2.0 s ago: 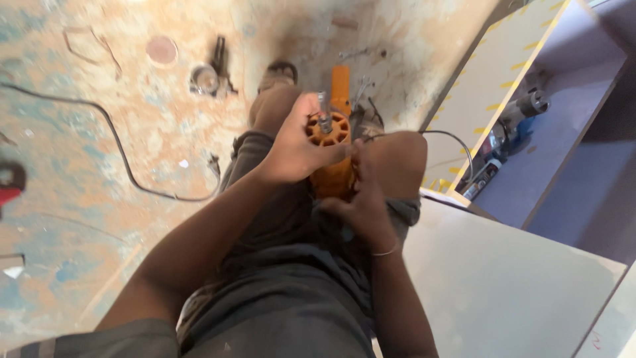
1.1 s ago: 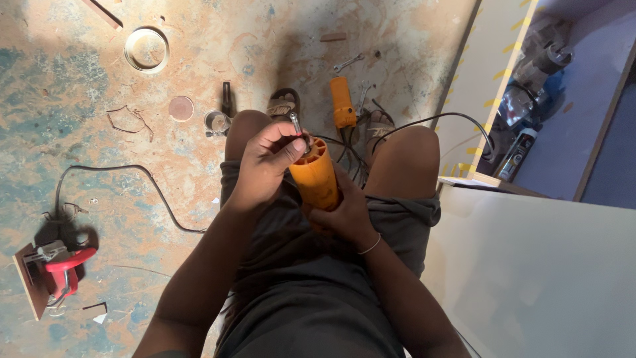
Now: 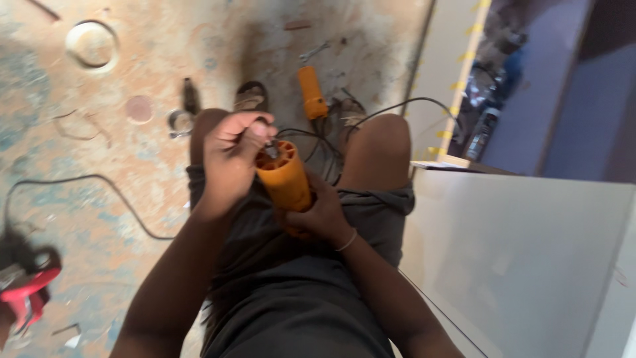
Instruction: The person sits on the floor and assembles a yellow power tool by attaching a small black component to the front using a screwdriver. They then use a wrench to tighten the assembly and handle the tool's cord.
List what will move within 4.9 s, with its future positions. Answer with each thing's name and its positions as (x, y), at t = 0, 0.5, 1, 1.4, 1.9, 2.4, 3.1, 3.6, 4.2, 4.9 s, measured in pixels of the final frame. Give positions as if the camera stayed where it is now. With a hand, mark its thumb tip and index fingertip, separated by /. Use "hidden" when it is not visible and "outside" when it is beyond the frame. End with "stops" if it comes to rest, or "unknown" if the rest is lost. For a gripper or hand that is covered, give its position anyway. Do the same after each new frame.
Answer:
yellow trim router with dark bit: (286, 185) (384, 102) (444, 82) outside outside (597, 32) (456, 155) (461, 141) (461, 141) hidden
black power cord with plug: (417, 99) (417, 99) (417, 99) (417, 99) (417, 99) (417, 99) (417, 99) (422, 98) (245, 195) (290, 199)
left hand: (262, 123)/(268, 119) (344, 156)/(351, 159) (317, 82)/(360, 55) (273, 107)/(294, 61) (271, 124)/(281, 99) (291, 128)/(298, 108) (320, 122)/(324, 100) (306, 132)/(310, 108) (247, 128)/(289, 121) (287, 158)/(281, 154)
right hand: (284, 214)/(290, 164) (363, 153)/(374, 86) (469, 91)/(426, 28) outside outside (556, 61)/(600, 35) (460, 149)/(453, 144) (519, 71)/(520, 70) (246, 357)/outside (371, 145)/(365, 137)

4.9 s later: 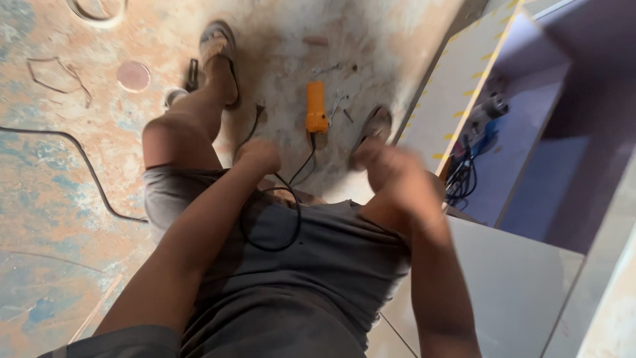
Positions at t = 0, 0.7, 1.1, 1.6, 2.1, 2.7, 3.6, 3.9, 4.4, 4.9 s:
yellow trim router: (316, 107) (303, 115) (310, 111) (330, 103) (316, 77) (320, 85) (314, 264) stops
teal router bit: (348, 115) (328, 130) (347, 95) (378, 100) (356, 126) hidden hidden hidden (342, 265) (324, 265)
black power cord with plug: (270, 204) (286, 196) stops
left hand: (275, 162)/(270, 157) (309, 118)/(287, 112) (314, 133)/(307, 110) (331, 136)/(330, 100) (317, 116)/(311, 82) (325, 117)/(320, 84) (309, 296)/(336, 256) (308, 298)/(335, 259) (312, 298)/(332, 259) (313, 296)/(332, 254)
right hand: (368, 166)/(363, 156) (328, 134)/(329, 130) (345, 94)/(344, 87) (382, 100)/(386, 93) (358, 114)/(358, 113) (349, 100)/(353, 98) (332, 245)/(329, 236) (331, 257)/(330, 243) (360, 263)/(368, 264) (339, 273)/(335, 262)

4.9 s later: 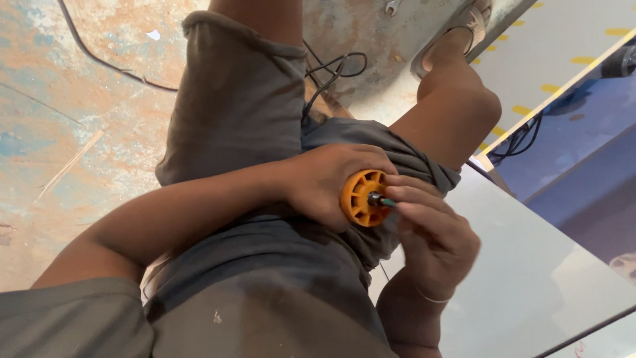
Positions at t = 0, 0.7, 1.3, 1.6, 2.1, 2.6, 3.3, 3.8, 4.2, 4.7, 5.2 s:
yellow trim router: (364, 198) (360, 194) (352, 187) (358, 189) (361, 191) (360, 192) (355, 185) (358, 188) (362, 185) (360, 187) (361, 181)
teal router bit: (386, 201) (431, 214) (419, 201) (413, 195) (402, 184) (391, 185) (406, 184) (402, 189) (402, 194) (384, 188) (395, 181)
small black collet nut: hidden hidden (365, 141) (367, 171) (374, 186) (380, 187) hidden hidden (372, 186) (376, 189) (381, 180)
left hand: (347, 227)/(390, 182) (347, 229)/(391, 177) (364, 145)/(378, 128) (370, 176)/(375, 159) (377, 193)/(385, 171) (378, 194)/(387, 172) (385, 191)/(392, 176) (384, 194)/(397, 174) (349, 187)/(388, 166) (354, 189)/(392, 170) (357, 182)/(388, 160)
right hand: (399, 215)/(405, 204) (462, 227)/(478, 218) (395, 179)/(380, 165) (405, 177)/(398, 168) (423, 189)/(440, 198) (391, 190)/(419, 190) (423, 193)/(434, 181) (406, 196)/(421, 192) (410, 195)/(430, 195) (387, 192)/(398, 185) (399, 189)/(420, 162)

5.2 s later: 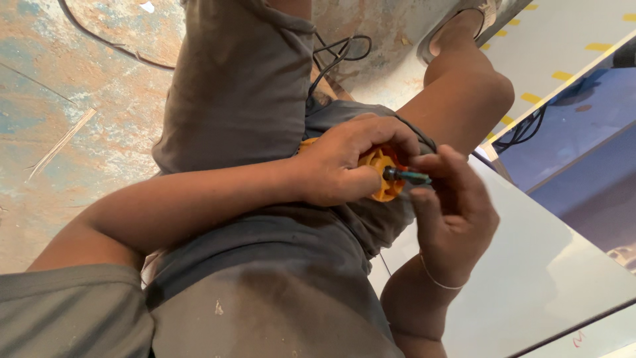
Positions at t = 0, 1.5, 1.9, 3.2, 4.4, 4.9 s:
yellow trim router: (376, 173) (360, 122) (382, 117) (352, 160) (359, 164) (360, 159)
teal router bit: (411, 176) hidden hidden (432, 123) hidden hidden
left hand: (371, 174)/(406, 153) (366, 122)/(359, 124) (368, 84)/(374, 113) (399, 101)/(405, 119) (407, 124)/(415, 134) (389, 112)/(418, 124)
right hand: (415, 184)/(440, 158) outside unknown

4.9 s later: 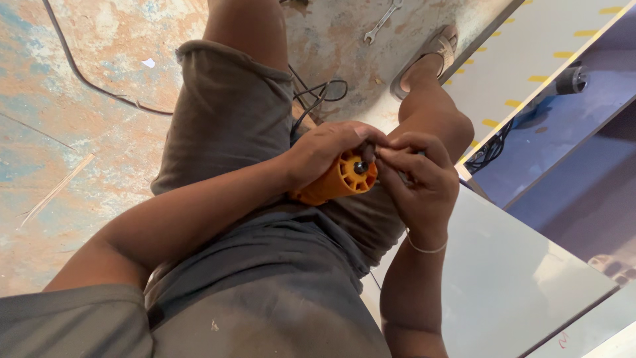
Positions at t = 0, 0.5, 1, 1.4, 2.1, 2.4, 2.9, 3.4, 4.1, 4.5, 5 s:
teal router bit: hidden hidden hidden (412, 155) (383, 149) (375, 148) (393, 155) (378, 168) (375, 166) (373, 165) (369, 157)
small black collet nut: hidden (363, 145) (369, 142) (369, 147) (369, 150) (371, 149) (401, 154) (382, 169) (369, 169) (362, 169) (361, 158)
left hand: (360, 133)/(386, 142) (350, 146)/(388, 128) (364, 144)/(373, 132) (362, 152)/(370, 139) (364, 154)/(372, 139) (365, 152)/(371, 136) (362, 174)/(370, 154) (358, 180)/(367, 168) (359, 178)/(366, 163) (357, 177)/(365, 154) (369, 173)/(369, 159)
right hand: (376, 160)/(385, 154) (372, 173)/(376, 167) (368, 176)/(370, 167) (432, 153)/(445, 148) (398, 147)/(414, 143) (378, 151)/(391, 149) (425, 147)/(428, 141) (395, 162)/(408, 165) (368, 160)/(378, 161) (385, 160)/(390, 158) (380, 155)/(385, 152)

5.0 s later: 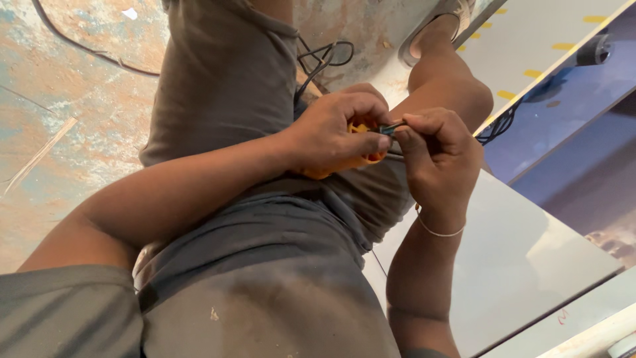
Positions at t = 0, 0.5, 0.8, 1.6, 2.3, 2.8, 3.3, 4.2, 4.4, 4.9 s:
yellow trim router: (350, 149) (346, 152) (343, 154) (353, 159) (367, 162) (367, 155) (355, 154) (369, 146) (363, 153) (385, 129)
teal router bit: (389, 128) (414, 116) (408, 109) (403, 108) (408, 119) (406, 110) hidden hidden hidden (425, 108)
small black collet nut: (379, 129) hidden hidden hidden hidden hidden hidden hidden hidden (412, 114)
left hand: (387, 147)/(387, 131) (399, 118)/(415, 95) (404, 117)/(411, 117) (401, 117)/(405, 117) (408, 129)/(409, 126) (405, 120)/(405, 118) (405, 121)/(409, 119) (406, 109)/(405, 110) (407, 113)/(408, 113) (386, 173)/(401, 78)
right hand: (402, 127)/(408, 124) (393, 128)/(408, 106) (390, 122)/(390, 112) (387, 130)/(396, 133) (379, 135)/(392, 125) (410, 157)/(412, 144) (385, 126)/(391, 117) (408, 154)/(407, 148) (393, 149)/(401, 126) (412, 117)/(408, 102)

